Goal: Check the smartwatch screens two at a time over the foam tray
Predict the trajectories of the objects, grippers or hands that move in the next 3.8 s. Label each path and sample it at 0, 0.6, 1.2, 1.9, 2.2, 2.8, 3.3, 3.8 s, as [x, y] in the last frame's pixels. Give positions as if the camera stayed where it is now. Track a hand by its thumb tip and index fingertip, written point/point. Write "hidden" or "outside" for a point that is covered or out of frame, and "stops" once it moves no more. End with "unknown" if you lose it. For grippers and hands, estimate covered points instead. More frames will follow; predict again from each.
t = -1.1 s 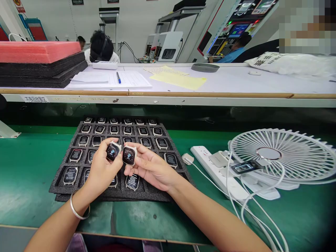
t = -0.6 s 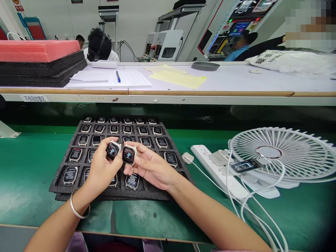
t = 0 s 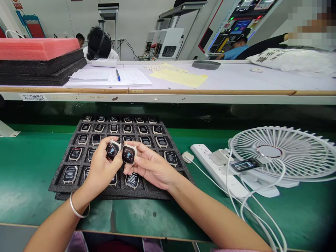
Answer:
silver-cased smartwatch: [112, 150] [112, 149] [116, 145] [120, 149] [121, 150] [121, 150] [124, 153] [124, 153]
silver-cased smartwatch: [129, 154] [129, 153] [134, 147] [136, 148] [135, 149] [136, 149] [138, 151] [138, 151]
left hand: [121, 152]/[117, 139] [122, 151]/[117, 139] [120, 144]/[114, 133] [121, 147]/[118, 139] [122, 151]/[119, 140] [123, 151]/[120, 142] [122, 146]/[122, 144] [123, 152]/[123, 144]
right hand: [134, 158]/[125, 145] [135, 157]/[125, 144] [136, 144]/[130, 138] [134, 153]/[130, 140] [134, 151]/[130, 141] [133, 153]/[130, 142] [137, 143]/[132, 143] [134, 151]/[132, 143]

